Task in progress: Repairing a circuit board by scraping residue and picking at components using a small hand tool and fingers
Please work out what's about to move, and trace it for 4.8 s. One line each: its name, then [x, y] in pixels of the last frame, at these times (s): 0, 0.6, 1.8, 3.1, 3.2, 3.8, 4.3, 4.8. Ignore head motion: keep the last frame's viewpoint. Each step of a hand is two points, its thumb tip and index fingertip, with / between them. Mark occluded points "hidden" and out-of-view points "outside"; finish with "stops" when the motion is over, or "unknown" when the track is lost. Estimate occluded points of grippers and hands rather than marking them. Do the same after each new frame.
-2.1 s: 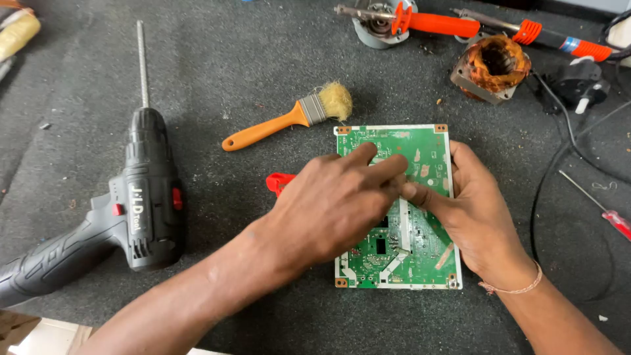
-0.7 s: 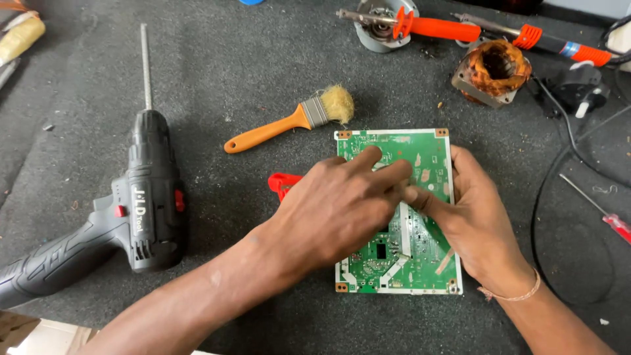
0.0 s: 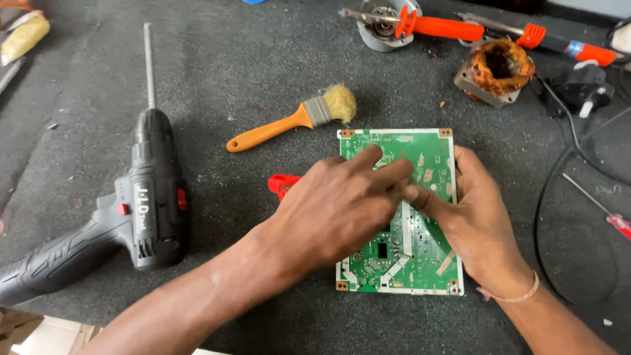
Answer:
green circuit board: [400, 214] [399, 213] [398, 219] [406, 220] [407, 219] [406, 225] stops
red utility knife: [287, 186] [286, 179] [284, 175] [280, 169] [276, 170] [293, 180] [293, 170] [300, 169]
left hand: [400, 207]/[374, 204] [393, 203]/[374, 202] [387, 205]/[370, 202] [390, 155]/[402, 116] [395, 163]/[370, 120] [403, 180]/[413, 162] [412, 183]/[409, 158] [400, 194]/[436, 162]
right hand: [406, 186]/[419, 154] [404, 186]/[421, 157] [403, 189]/[414, 160] [442, 161]/[425, 164] [451, 164]/[440, 176] [440, 179]/[447, 159] [495, 147]/[496, 147] [440, 168]/[458, 129]

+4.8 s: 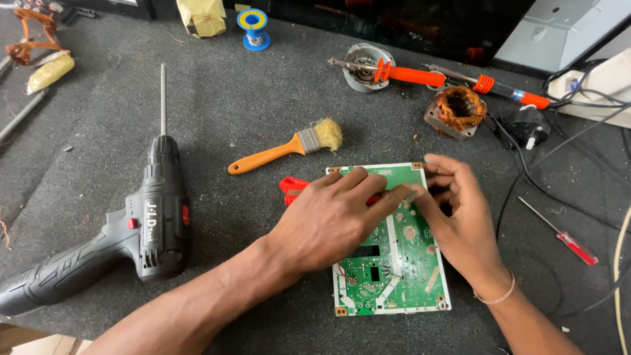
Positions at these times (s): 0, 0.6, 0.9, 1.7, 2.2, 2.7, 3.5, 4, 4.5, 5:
red utility knife: [296, 189] [284, 198] [285, 199] [287, 203] [290, 204] stops
left hand: [380, 211]/[408, 185] [377, 218]/[372, 214] [381, 217]/[372, 210] [384, 212]/[373, 213] [383, 216]/[379, 213] [383, 227]/[376, 219] [387, 216]/[369, 229] [384, 219]/[368, 234] [384, 226]/[365, 236] [386, 221]/[369, 230]
right hand: [414, 191]/[427, 159] [410, 196]/[415, 157] [412, 194]/[416, 156] [420, 188]/[422, 156] [421, 188]/[417, 156] [413, 187]/[406, 175] [412, 190]/[402, 179] stops

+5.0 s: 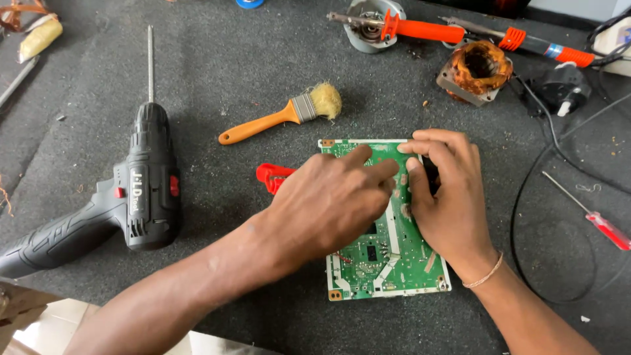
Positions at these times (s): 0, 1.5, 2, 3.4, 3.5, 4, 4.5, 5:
red utility knife: [276, 178] [273, 181] [272, 185] [273, 181] [272, 181] [268, 190] stops
right hand: [414, 160]/[402, 149] [414, 163]/[402, 150] [413, 161]/[401, 149] [411, 159]/[400, 152] [410, 161]/[402, 151] [420, 163]/[420, 145] [405, 188]/[406, 157] [395, 197]/[401, 161]

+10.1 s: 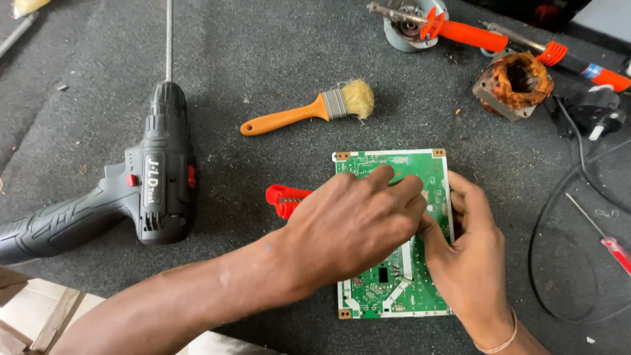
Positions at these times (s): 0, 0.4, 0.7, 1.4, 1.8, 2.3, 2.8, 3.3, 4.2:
green circuit board: [397, 235] [396, 233] [396, 234] [397, 233] [407, 229] [413, 198] [404, 220] [400, 221] [393, 220]
red utility knife: [288, 201] [276, 195] [253, 168] [265, 182] [271, 187] [290, 190] [296, 197] [296, 203] [303, 210]
left hand: [407, 213]/[398, 218] [388, 196]/[390, 195] [377, 130]/[367, 141] [386, 172]/[381, 172] [398, 183]/[388, 183] [400, 196]/[398, 198] [410, 211]/[407, 215] [412, 219]/[403, 222] [419, 214]/[401, 228]
right hand: [420, 213]/[440, 177] [413, 211]/[439, 172] [449, 183]/[433, 172] [433, 188]/[426, 173] [457, 178]/[447, 183] [452, 180]/[456, 159] [448, 182]/[433, 180] [431, 216]/[419, 176] [415, 212]/[418, 185]

